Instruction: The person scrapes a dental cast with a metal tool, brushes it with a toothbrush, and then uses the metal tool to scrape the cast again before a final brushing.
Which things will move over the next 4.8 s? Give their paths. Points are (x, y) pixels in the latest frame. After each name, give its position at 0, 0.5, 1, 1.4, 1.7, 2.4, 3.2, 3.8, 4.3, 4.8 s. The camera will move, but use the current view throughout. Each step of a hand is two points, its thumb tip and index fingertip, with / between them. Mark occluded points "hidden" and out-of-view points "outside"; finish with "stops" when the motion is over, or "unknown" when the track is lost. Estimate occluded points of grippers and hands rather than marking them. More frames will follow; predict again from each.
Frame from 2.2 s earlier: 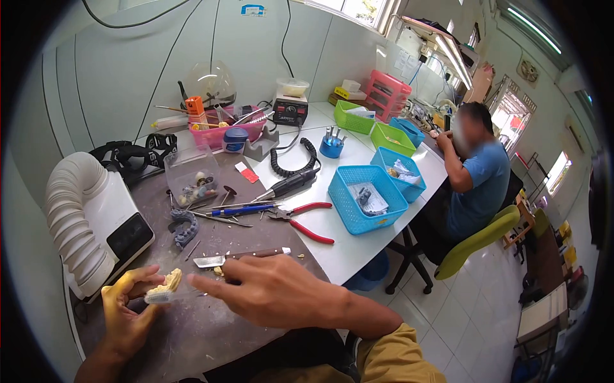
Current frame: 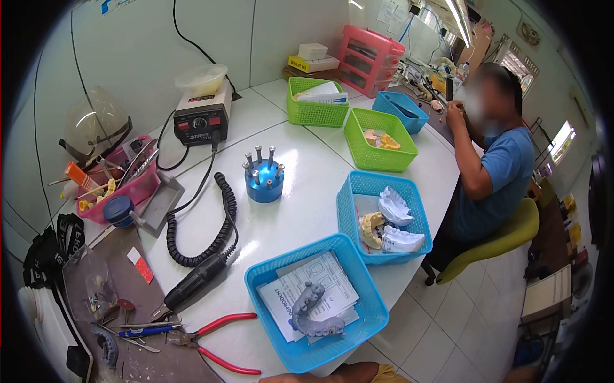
blue and clear toothbrush: hidden hidden outside outside outside outside (164, 367) outside outside outside

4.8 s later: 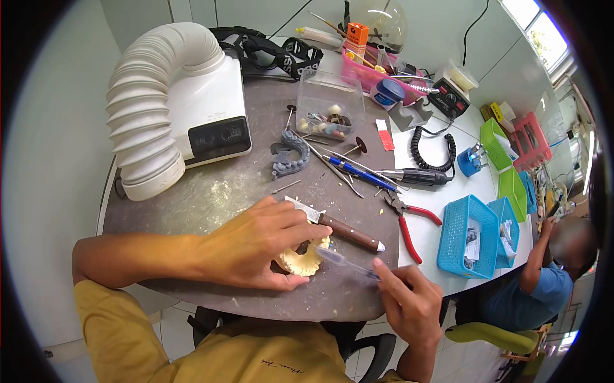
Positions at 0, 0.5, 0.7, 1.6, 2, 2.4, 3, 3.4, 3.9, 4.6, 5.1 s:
blue and clear toothbrush: (364, 272) (360, 271) (366, 279) outside outside (483, 373) (466, 337) (465, 332) (464, 327) (457, 376) (400, 334)
left hand: (296, 275)/(331, 229) (303, 287)/(314, 223) (301, 289)/(319, 229) (299, 291)/(321, 236) (299, 290)/(320, 237) (298, 291)/(320, 236) (305, 295)/(320, 235) (306, 296)/(320, 236) (304, 296)/(322, 239) (300, 291)/(327, 236) (301, 290)/(330, 235)
right hand: (381, 282)/(376, 258) (382, 289)/(370, 267) (391, 290)/(379, 271) outside outside outside (408, 371)/(380, 366) (406, 361)/(376, 358) (405, 363)/(375, 360) outside outside

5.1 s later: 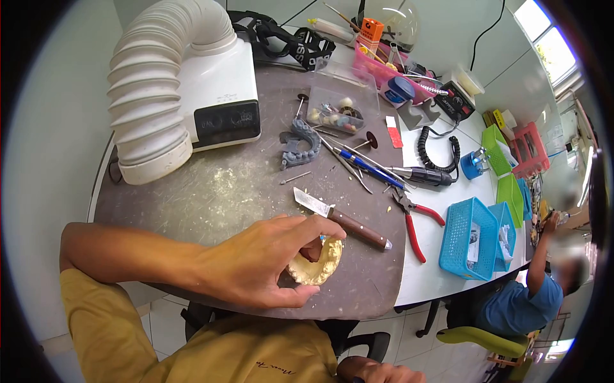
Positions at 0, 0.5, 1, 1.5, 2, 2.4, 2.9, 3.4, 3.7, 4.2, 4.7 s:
yellow plaster dental cast: (318, 266) (310, 272) (306, 272) (307, 272) (308, 272) (312, 270) (311, 254) (317, 244) stops
blue and clear toothbrush: (407, 329) (367, 297) (355, 296) (370, 281) (404, 245) (370, 207) stops
thin metal scraping tool: (344, 164) (344, 164) (344, 164) (344, 164) (344, 164) (344, 164) (339, 158) (373, 156) (436, 297) (370, 319) (362, 333)
wooden-handled knife: (344, 220) (344, 220) (344, 220) (344, 220) (344, 215) (353, 192) stops
left hand: (309, 287)/(343, 230) (314, 295)/(337, 242) (312, 301)/(332, 246) (312, 298)/(332, 243) (309, 297)/(334, 243) (309, 295)/(338, 247) (312, 284)/(338, 225) (309, 279)/(334, 207) (308, 280)/(338, 201) (302, 277)/(343, 201) (303, 280)/(341, 204)
right hand: outside (374, 301)/(380, 273) (380, 303)/(364, 276) (390, 289)/(380, 261) (410, 262)/(409, 235) (401, 216)/(400, 194) (363, 174)/(359, 166) (395, 179)/(395, 165) (393, 275)/(406, 271) (362, 298)/(364, 292) (354, 311)/(358, 314)

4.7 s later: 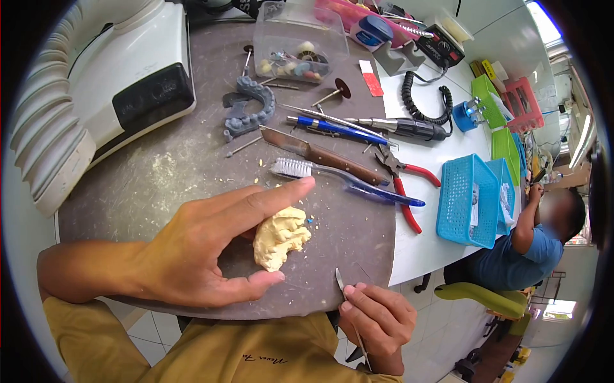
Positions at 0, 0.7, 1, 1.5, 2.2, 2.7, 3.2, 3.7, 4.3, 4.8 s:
yellow plaster dental cast: (281, 237) (280, 238) (285, 239) (298, 253) (299, 250) (298, 250) (297, 249) stops
thin metal scraping tool: (354, 324) (368, 332) (404, 326) (390, 298) (381, 306) (378, 308) (375, 314) (377, 310) (455, 292) hidden
left hand: (270, 279)/(303, 179) (267, 274)/(300, 169) (274, 275)/(300, 184) (276, 296)/(320, 211) (279, 295)/(321, 204) (280, 294)/(321, 205) (277, 291)/(317, 204) stops
right hand: (342, 298)/(347, 303) (349, 319)/(367, 321) (381, 320)/(402, 303) (325, 271)/(340, 262) (311, 273)/(331, 262) (311, 274)/(329, 263) (300, 267)/(317, 260) (302, 264)/(319, 259) (465, 311)/(455, 265) unknown

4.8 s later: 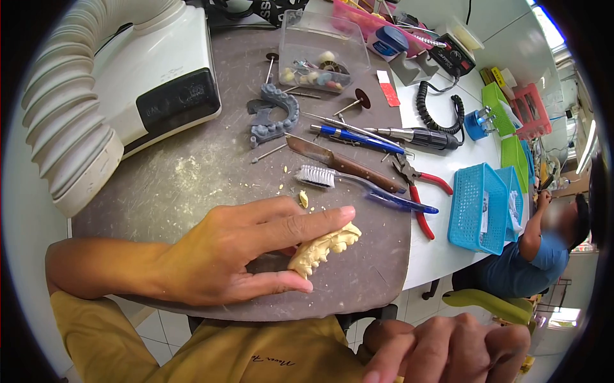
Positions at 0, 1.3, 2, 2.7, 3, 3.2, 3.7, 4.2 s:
yellow plaster dental cast: (322, 248) (325, 247) (321, 243) (320, 243) (317, 249) (316, 264) (320, 267) (323, 273)
thin metal scraping tool: hidden (465, 278) (392, 304) (386, 303) (382, 304) (368, 317) (351, 325) (348, 331)
left hand: (301, 294)/(340, 207) (304, 283)/(352, 202) (295, 278)/(341, 198) (295, 284)/(334, 200) (299, 295)/(335, 208) (306, 304)/(331, 227) (314, 307)/(347, 231) (315, 309)/(347, 240)
right hand: outside (442, 229)/(454, 245) (351, 282)/(362, 271) (339, 269)/(354, 268) (337, 270)/(355, 268) (326, 277)/(347, 274) (324, 280)/(339, 279) (323, 283)/(334, 283)

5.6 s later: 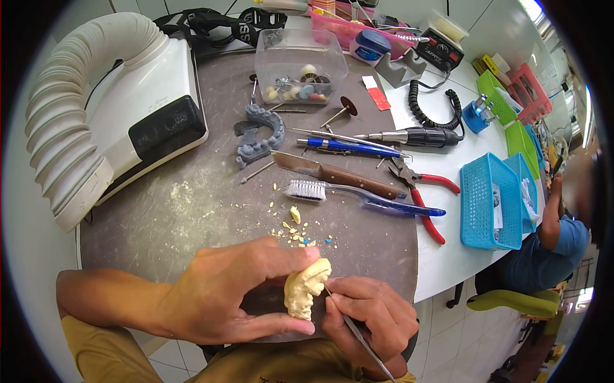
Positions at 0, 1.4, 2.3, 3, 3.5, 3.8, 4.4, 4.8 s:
yellow plaster dental cast: (306, 285) (312, 295) (311, 293) (309, 292) (311, 292) (313, 302) (311, 284) (308, 284)
thin metal scraping tool: (358, 334) (376, 343) (385, 327) (376, 316) (377, 311) (388, 317) (497, 207) (356, 149)
left hand: (308, 330)/(323, 248) (305, 326)/(326, 260) (302, 325)/(332, 272) (299, 320)/(325, 275) (305, 318)/(331, 273) (304, 319)/(331, 277) (306, 317)/(329, 244) (304, 320)/(326, 246)
right hand: (324, 295)/(337, 295) (325, 292)/(342, 294) (334, 285)/(344, 285) (335, 286)/(347, 283) (337, 289)/(347, 284) (339, 291)/(350, 287) (445, 236)/(454, 215) (400, 174)/(395, 155)

